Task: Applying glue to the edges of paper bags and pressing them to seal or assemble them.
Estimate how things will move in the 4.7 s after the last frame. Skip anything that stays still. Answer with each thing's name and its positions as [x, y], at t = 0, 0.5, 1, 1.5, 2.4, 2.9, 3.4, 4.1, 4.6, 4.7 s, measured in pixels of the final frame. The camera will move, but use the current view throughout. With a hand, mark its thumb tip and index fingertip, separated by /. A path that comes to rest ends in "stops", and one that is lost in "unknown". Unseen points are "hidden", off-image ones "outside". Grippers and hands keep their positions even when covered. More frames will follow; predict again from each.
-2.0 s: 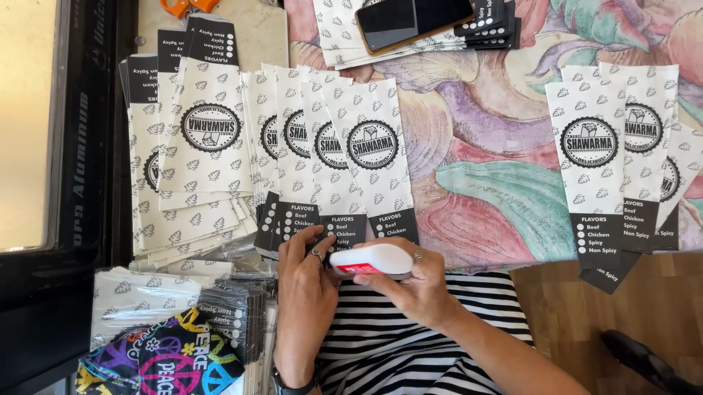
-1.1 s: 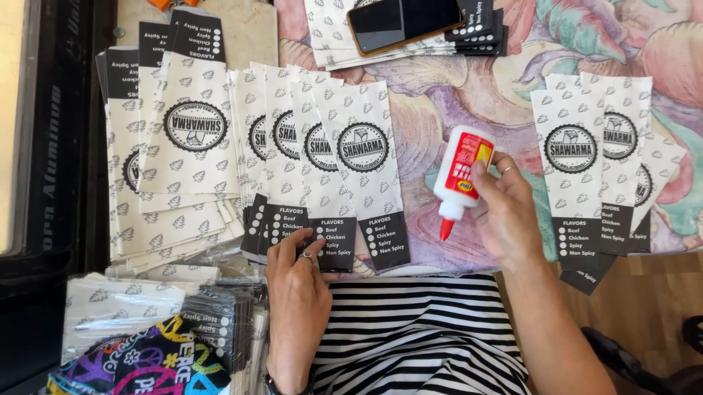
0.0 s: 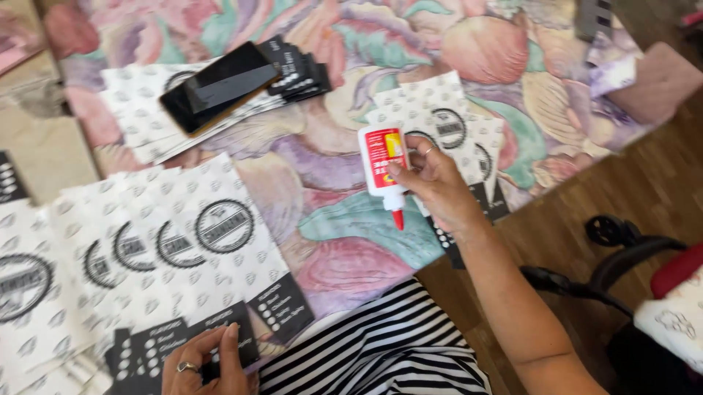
white glue bottle with red cap: [386, 165] [536, 132] stops
shawarma paper bag: [404, 148] [404, 148] [413, 159] [321, 189] [312, 207] [302, 207] [296, 210] stops
shawarma paper bag: [453, 143] [453, 143] [453, 143] [453, 143] [453, 143] [449, 141] [370, 178] [353, 187] stops
shawarma paper bag: [483, 170] [483, 170] [483, 170] [483, 170] [483, 170] [483, 170] [483, 170] [471, 176] [474, 174] [468, 176]
left hand: [233, 327]/[225, 335] [416, 246]/[402, 234] [419, 223]/[411, 211] [340, 224]/[308, 202] [328, 235]/[313, 253] [317, 236]/[300, 204] [318, 235]/[295, 213] [374, 233]/[366, 227] [378, 240]/[364, 226] [378, 240]/[364, 226]
right hand: [390, 169]/[393, 145] [556, 143]/[562, 132] [436, 227]/[465, 213] [359, 288]/[348, 251] [479, 200]/[486, 191] [470, 179]/[480, 170] [395, 224]/[402, 211] [472, 239]/[492, 237] [488, 246]/[504, 217] [486, 246]/[501, 218]

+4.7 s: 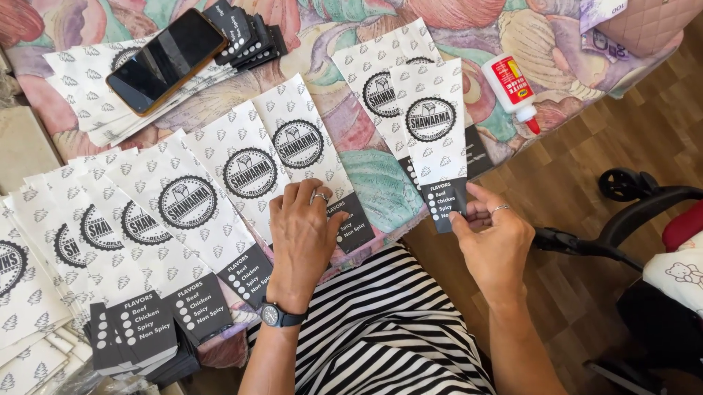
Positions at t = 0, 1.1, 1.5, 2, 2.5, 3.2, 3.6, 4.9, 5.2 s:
shawarma paper bag: [435, 143] [375, 149] [368, 150] [361, 148] stops
left hand: [344, 216]/[329, 203] [373, 183]/[351, 159] [378, 175]/[353, 153] [371, 172]/[340, 155] [369, 170]/[334, 157] [405, 172]/[383, 133] [383, 146]/[366, 116] [381, 156]/[374, 152] [376, 154]/[368, 148]
right hand: [458, 215]/[471, 185] [388, 231]/[377, 228] [463, 201]/[459, 176] [433, 196]/[441, 178] [422, 193]/[447, 167] [412, 185]/[441, 158] [414, 183]/[431, 163] [421, 215]/[398, 170] [458, 195]/[452, 170]

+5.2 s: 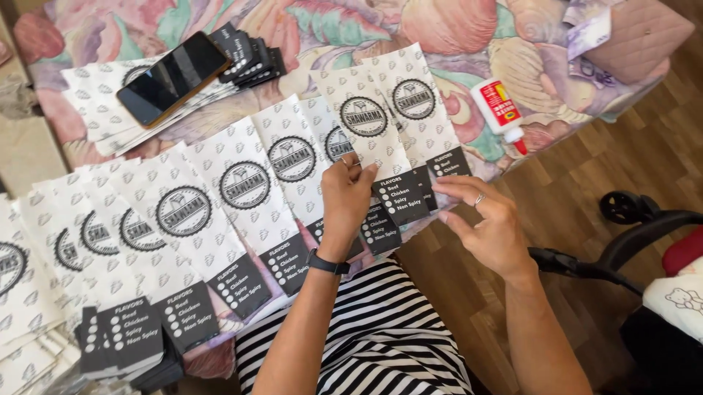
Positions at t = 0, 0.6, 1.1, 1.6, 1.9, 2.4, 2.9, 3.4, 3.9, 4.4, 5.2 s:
white glue bottle with red cap: [499, 110] [499, 110] [499, 110] [499, 110] [494, 102] [527, 99] stops
shawarma paper bag: [373, 138] [457, 95] [453, 103] [457, 101] [448, 102] [451, 104] [458, 97] stops
left hand: [367, 170]/[360, 164] [457, 126]/[436, 111] [485, 187]/[482, 172] [489, 176]/[490, 166] [484, 175]/[488, 164] [487, 180]/[489, 170] [485, 171]/[484, 166] [484, 173]/[480, 172] [474, 172]/[471, 176] [475, 173]/[476, 167] [442, 186]/[447, 178]
right hand: [440, 212]/[434, 187] [489, 147]/[499, 132] [498, 149]/[498, 142] [519, 147]/[518, 132] [490, 125]/[503, 99] [507, 165]/[506, 152] [508, 160]/[508, 157] [508, 159]/[505, 158] [496, 156]/[504, 153] [494, 144]/[500, 139] [470, 177]/[475, 161]

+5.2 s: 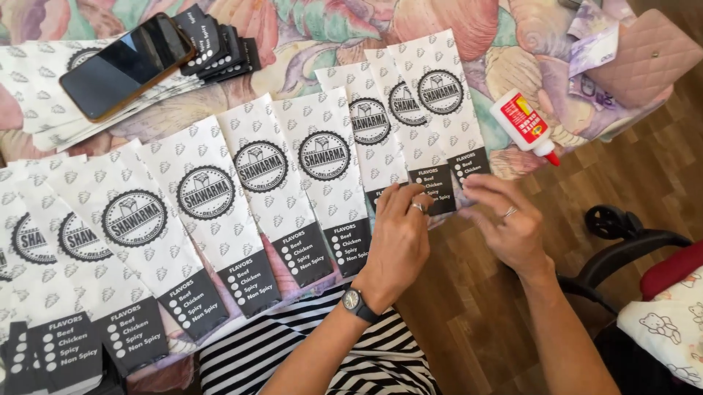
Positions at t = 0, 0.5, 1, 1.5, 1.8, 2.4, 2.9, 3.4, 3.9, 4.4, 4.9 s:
left hand: [425, 214]/[430, 206] [431, 212]/[427, 209] [427, 210]/[425, 218] [417, 212]/[426, 208] [433, 209]/[426, 193] [415, 229]/[416, 224] [392, 243]/[392, 239] [393, 232]/[385, 238] [392, 231]/[388, 233] [404, 228]/[387, 211] [387, 233]/[386, 221]
right hand: [455, 207]/[461, 191] [447, 207]/[447, 206] [444, 200]/[448, 200] [441, 189]/[448, 183] [446, 188]/[447, 183] [448, 201]/[444, 196] [412, 233]/[411, 229] [409, 223]/[411, 226] [400, 220]/[410, 210] [408, 213]/[410, 210] [407, 212]/[411, 211]

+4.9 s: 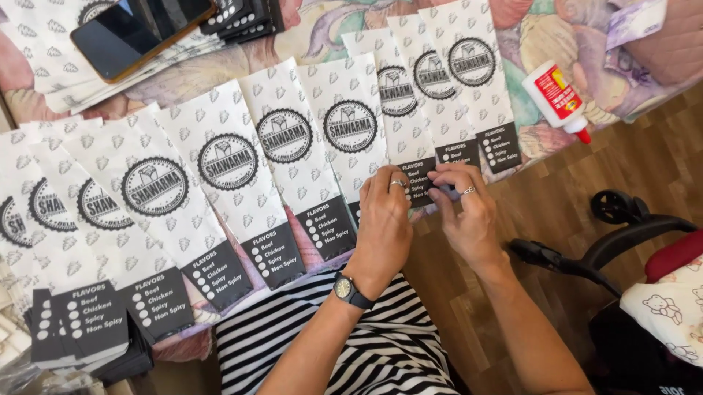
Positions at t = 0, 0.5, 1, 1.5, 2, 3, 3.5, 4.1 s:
left hand: [407, 207]/[407, 194] [400, 206]/[407, 195] [458, 184]/[449, 161] [456, 184]/[449, 162] [487, 170]/[487, 149] [355, 251]/[375, 233] [367, 249]/[373, 243] [377, 234]/[376, 238]
right hand: [430, 185]/[435, 184] [439, 185]/[438, 183] [474, 171]/[484, 165] [520, 161]/[526, 155] [505, 162]/[521, 152] [398, 243]/[397, 240] [407, 235]/[399, 231] [394, 225]/[402, 226]

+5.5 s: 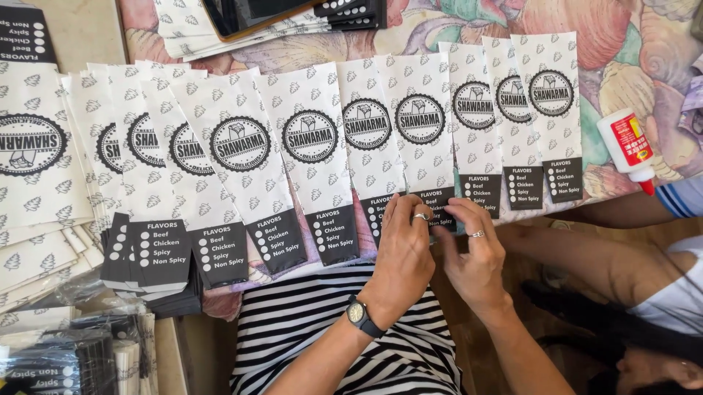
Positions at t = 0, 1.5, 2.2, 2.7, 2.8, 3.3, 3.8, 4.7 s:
left hand: [413, 238]/[430, 221] [358, 245]/[370, 245] [364, 238]/[366, 237] [380, 241]/[374, 233] [376, 239]/[375, 231] [397, 237]/[379, 223] [346, 254]/[356, 241] [320, 253]/[322, 257]
right hand: [440, 222]/[445, 207] [403, 241]/[397, 236] [383, 234]/[396, 222] [398, 227]/[398, 225] [399, 228]/[399, 223] [397, 224]/[399, 217] [397, 238]/[395, 226] [354, 248]/[350, 244]

